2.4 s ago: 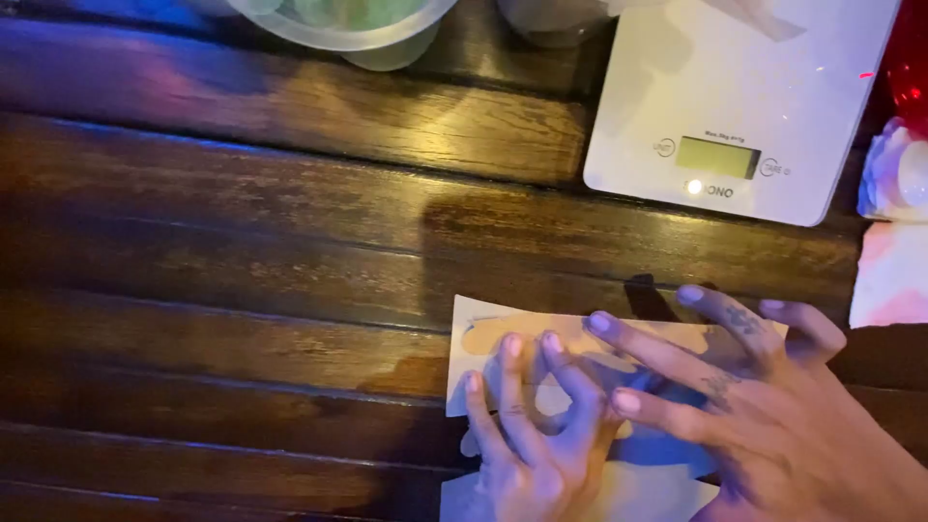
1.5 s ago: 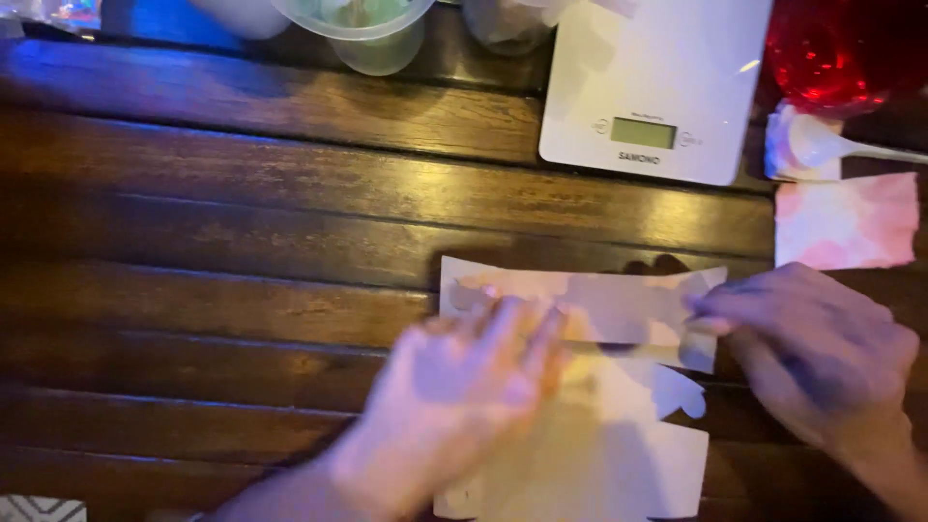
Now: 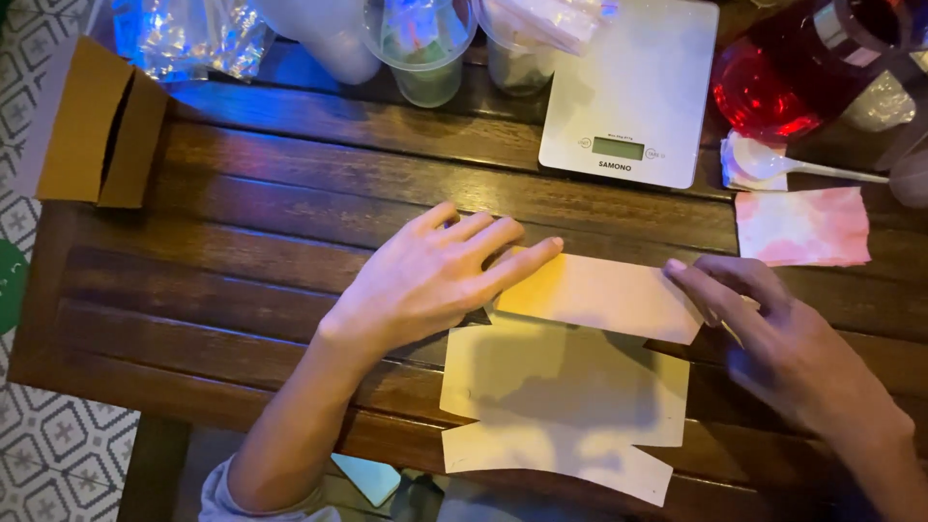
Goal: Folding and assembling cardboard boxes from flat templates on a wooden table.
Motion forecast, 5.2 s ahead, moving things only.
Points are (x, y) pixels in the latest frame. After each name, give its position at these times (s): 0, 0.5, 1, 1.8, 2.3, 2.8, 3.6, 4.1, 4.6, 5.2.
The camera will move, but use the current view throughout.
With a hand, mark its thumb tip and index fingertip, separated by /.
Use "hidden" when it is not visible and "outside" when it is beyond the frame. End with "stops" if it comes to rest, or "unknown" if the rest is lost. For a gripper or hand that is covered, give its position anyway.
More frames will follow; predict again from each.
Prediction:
flat die-cut cardboard box template: (573, 365) (578, 372) (584, 366) (594, 353) (601, 324) (584, 322) (583, 317) (571, 305) (583, 317) (593, 314)
left hand: (494, 264)/(553, 241) (483, 363)/(555, 315) (505, 317)/(543, 290) (528, 265)/(553, 251) (540, 251)/(566, 247) (546, 387)/(528, 272) (582, 328)/(610, 283) (571, 310)/(589, 287) (565, 295)/(585, 252) (572, 278)/(593, 257)
right hand: (735, 350)/(677, 269) (693, 373)/(653, 331) (741, 356)/(690, 264) (699, 316)/(690, 291) (722, 266)/(689, 261) (721, 337)/(673, 290) (622, 358)/(592, 244) (582, 261)/(598, 237) (595, 299)/(603, 252) (617, 307)/(609, 278)

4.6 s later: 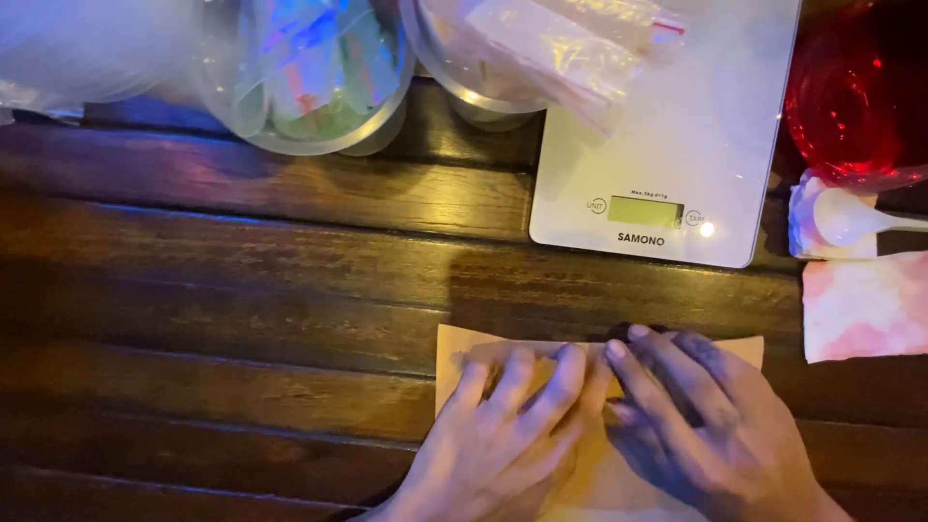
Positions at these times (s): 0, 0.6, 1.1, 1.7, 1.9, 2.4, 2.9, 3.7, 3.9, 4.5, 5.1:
left hand: (571, 418)/(596, 356) (582, 413)/(608, 367) (583, 439)/(609, 366) (562, 409)/(577, 355) (576, 437)/(562, 356) (597, 448)/(620, 409) (600, 445)/(623, 386) (576, 439)/(577, 353) (601, 453)/(559, 356) (598, 437)/(622, 378) (583, 436)/(595, 353)
right hand: (610, 415)/(621, 358) (638, 421)/(628, 387) (625, 418)/(620, 376) (604, 416)/(621, 375) (619, 418)/(648, 372) (609, 459)/(631, 415) (598, 441)/(624, 383) (602, 419)/(636, 393) (597, 418)/(622, 403) (608, 448)/(629, 410) (610, 424)/(634, 372)

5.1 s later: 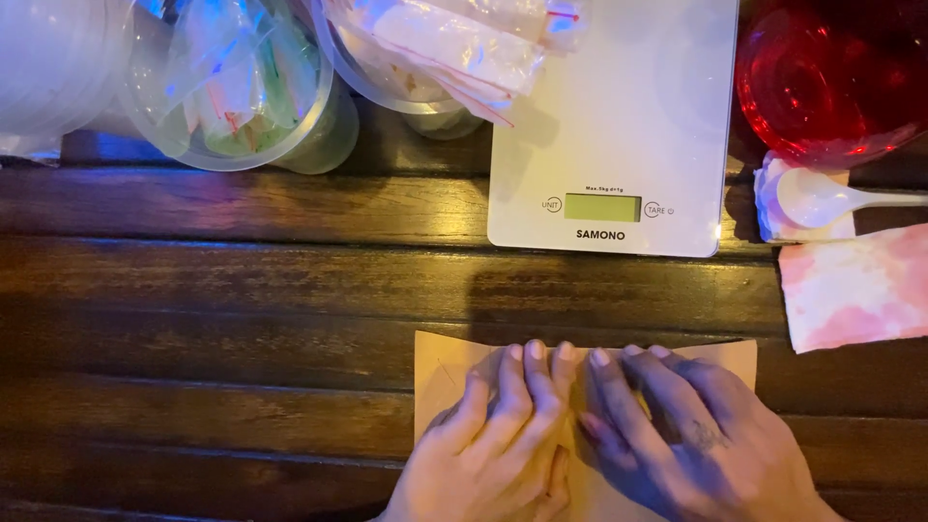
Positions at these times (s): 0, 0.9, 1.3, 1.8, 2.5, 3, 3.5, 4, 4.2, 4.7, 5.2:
left hand: (553, 434)/(563, 347) (565, 445)/(591, 395) (556, 437)/(569, 349) (544, 442)/(534, 339) (558, 432)/(584, 366) (550, 438)/(565, 353) (542, 436)/(540, 343) (536, 446)/(555, 346) (571, 444)/(590, 440) (560, 441)/(569, 426) (540, 423)/(570, 340)
right hand: (585, 421)/(603, 363) (592, 451)/(595, 372) (576, 419)/(588, 364) (587, 404)/(623, 359) (596, 440)/(579, 393) (583, 421)/(583, 360) (584, 416)/(606, 350) (590, 420)/(599, 398) (603, 471)/(600, 406) (585, 451)/(594, 399) (582, 409)/(591, 350)

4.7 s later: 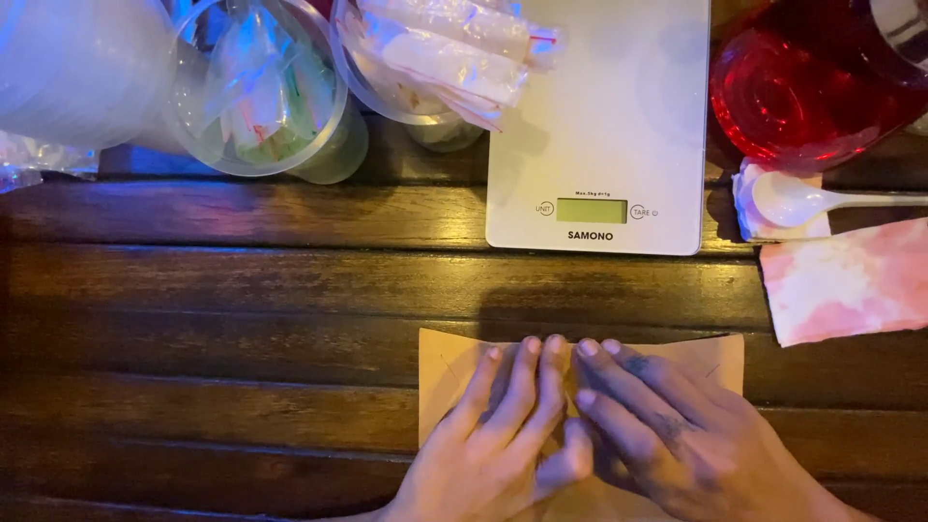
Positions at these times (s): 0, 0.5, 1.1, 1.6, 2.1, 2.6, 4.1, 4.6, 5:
left hand: (557, 434)/(566, 420) (540, 421)/(566, 340) (537, 439)/(522, 339) (616, 465)/(639, 456) (556, 424)/(593, 361) (534, 404)/(552, 332) (562, 416)/(582, 373) (543, 431)/(556, 333) (540, 434)/(533, 337)
right hand: (584, 447)/(589, 394) (579, 405)/(586, 348) (578, 406)/(628, 350) (608, 447)/(589, 393) (579, 416)/(574, 367) (588, 403)/(590, 345) (578, 426)/(579, 351) (589, 398)/(594, 346) (582, 401)/(610, 359)

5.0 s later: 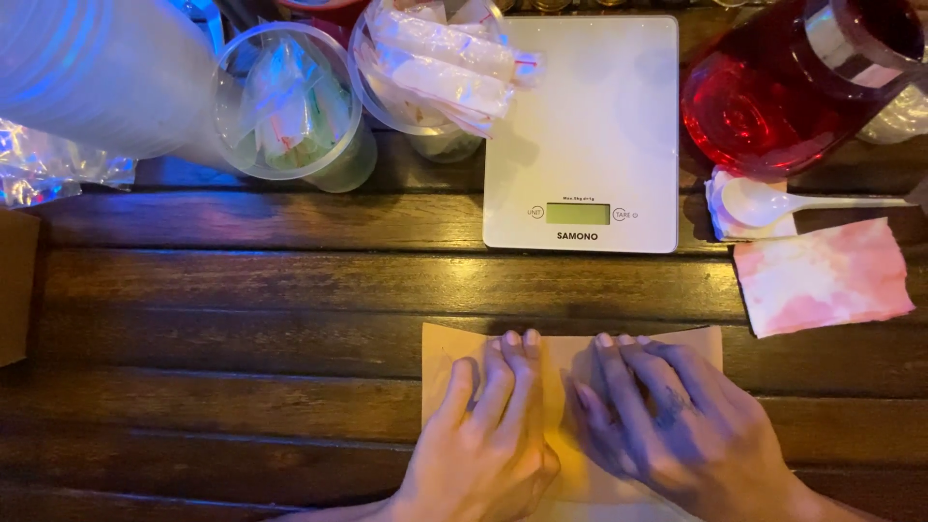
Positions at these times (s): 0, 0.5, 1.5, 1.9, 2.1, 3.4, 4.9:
left hand: (535, 425)/(528, 333) (538, 425)/(531, 356) (546, 421)/(558, 338) (542, 435)/(528, 338) (536, 426)/(520, 341) (546, 435)/(554, 330) (554, 432)/(572, 347)
right hand: (573, 390)/(597, 350) (578, 389)/(605, 382) (580, 395)/(589, 348) (581, 396)/(598, 376) (578, 393)/(593, 382) (565, 401)/(578, 337) (578, 406)/(574, 360)

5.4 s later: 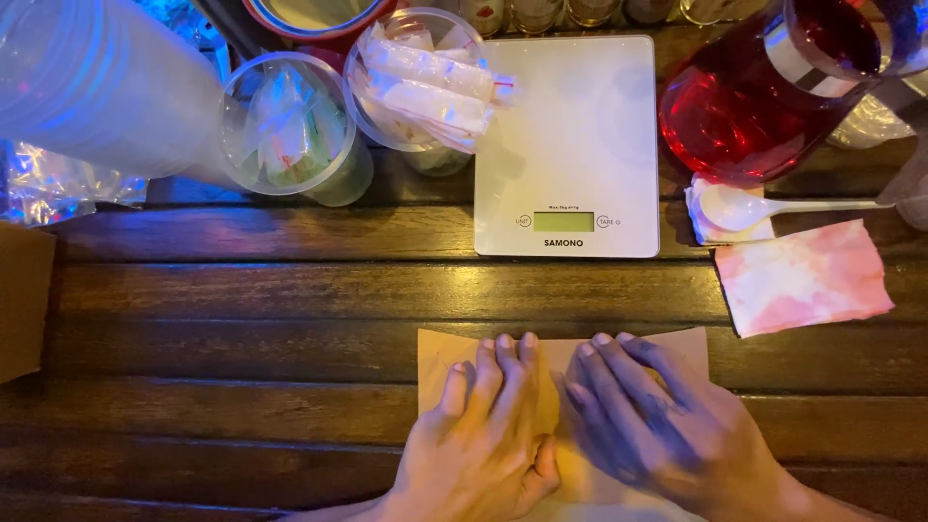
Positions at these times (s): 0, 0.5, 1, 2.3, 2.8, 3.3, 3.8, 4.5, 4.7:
flat die-cut cardboard box template: (561, 438) (560, 437) (560, 435) (571, 475) (569, 517) (570, 478) (585, 500) (576, 414) (574, 405)
left hand: (548, 444)/(527, 336) (536, 429)/(500, 339) (551, 424)/(592, 372) (561, 423)/(554, 344) (457, 452)/(414, 491) outside/(525, 391) (534, 506)/(541, 441) (573, 483)/(590, 425) outside/(544, 473)
right hand: (576, 400)/(581, 360) (575, 379)/(609, 359) (580, 413)/(572, 361) (580, 374)/(623, 391) (642, 417)/(728, 471) outside/(614, 405) (685, 482)/(696, 427) (727, 284)/(748, 225) (761, 417)/(774, 393)

